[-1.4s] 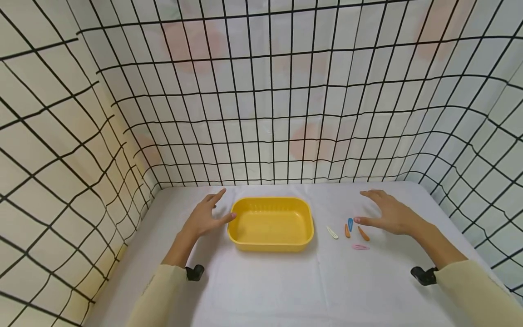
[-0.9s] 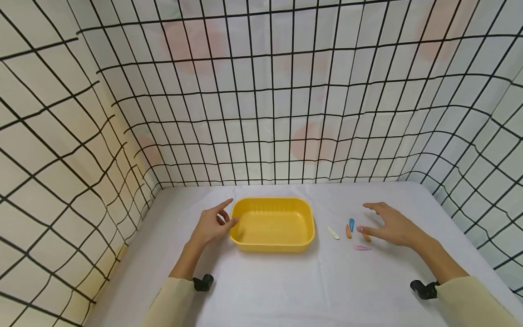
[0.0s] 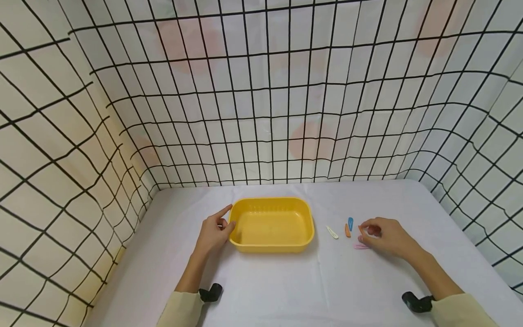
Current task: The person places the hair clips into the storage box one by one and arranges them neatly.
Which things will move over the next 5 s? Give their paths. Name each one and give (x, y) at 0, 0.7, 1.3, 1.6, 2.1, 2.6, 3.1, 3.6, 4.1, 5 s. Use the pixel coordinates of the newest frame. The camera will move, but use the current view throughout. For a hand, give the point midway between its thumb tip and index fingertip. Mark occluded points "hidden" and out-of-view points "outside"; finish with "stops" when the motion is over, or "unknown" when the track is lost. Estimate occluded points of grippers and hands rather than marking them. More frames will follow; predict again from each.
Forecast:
orange hair clip: (363, 232) (361, 231) (363, 229) (362, 226) (351, 216) (328, 209) (303, 209) (285, 213) (270, 213) (256, 224)
right hand: (362, 233) (363, 235) (367, 232) (366, 229) (354, 217) (332, 209) (307, 208) (288, 209) (274, 211) (260, 223)

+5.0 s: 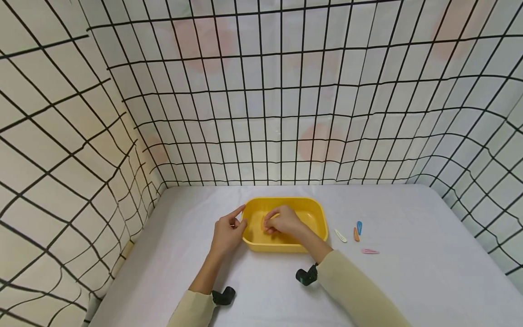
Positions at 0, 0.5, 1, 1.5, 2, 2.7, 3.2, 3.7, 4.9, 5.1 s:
right hand: (268, 223) (264, 226) (262, 228) (262, 229) (267, 224) (287, 210) (312, 206) (339, 208) (360, 218) (361, 220)

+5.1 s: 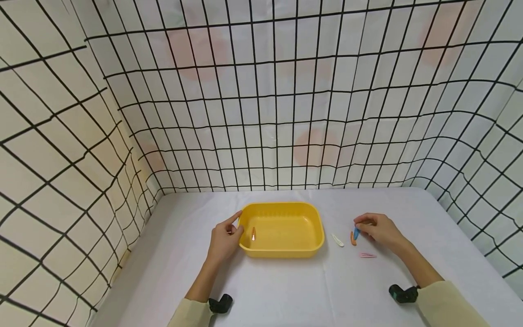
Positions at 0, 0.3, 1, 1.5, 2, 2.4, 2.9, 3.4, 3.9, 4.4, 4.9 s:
blue hair clip: (356, 233) (356, 236) (355, 234) (359, 230) (359, 228) (358, 226) (350, 219) (335, 215) (318, 214) (294, 219) (280, 224)
right hand: (358, 224) (362, 229) (362, 237) (364, 232) (364, 230) (363, 227) (354, 219) (340, 215) (323, 215) (298, 220) (284, 224)

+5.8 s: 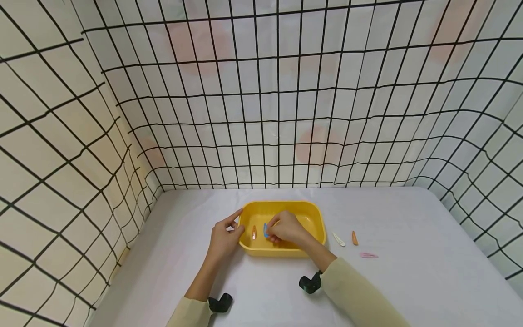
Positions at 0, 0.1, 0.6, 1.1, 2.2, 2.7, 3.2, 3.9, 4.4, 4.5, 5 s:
right hand: (271, 232) (270, 232) (266, 233) (268, 232) (305, 218) (333, 216) (356, 224) (358, 234) (356, 238) stops

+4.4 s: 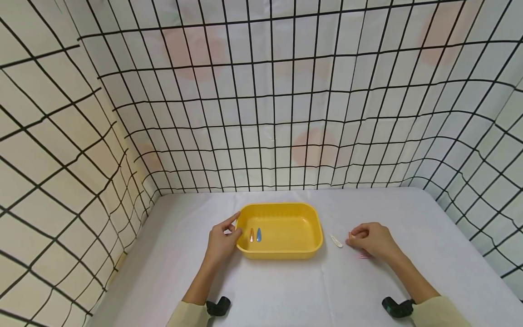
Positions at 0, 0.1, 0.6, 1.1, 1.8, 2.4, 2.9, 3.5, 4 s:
orange hair clip: (351, 237) (350, 237) (349, 236) (352, 235) (349, 228) (338, 223) (326, 219) (305, 219) (290, 225)
right hand: (352, 238) (353, 239) (352, 241) (354, 235) (353, 228) (340, 222) (328, 217) (308, 219) (294, 222)

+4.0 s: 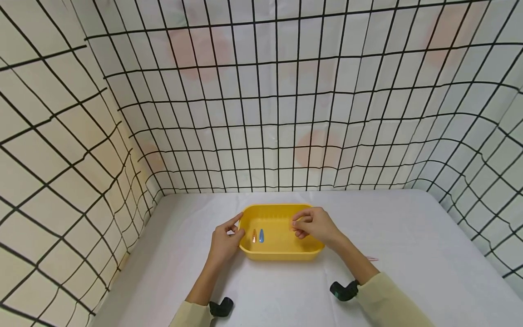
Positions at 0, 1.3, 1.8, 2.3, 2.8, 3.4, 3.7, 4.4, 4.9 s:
orange hair clip: (292, 224) (273, 234) stops
right hand: (296, 222) (277, 233) (275, 234) (275, 235) (278, 230) (290, 222) (303, 219) (336, 224) (341, 234)

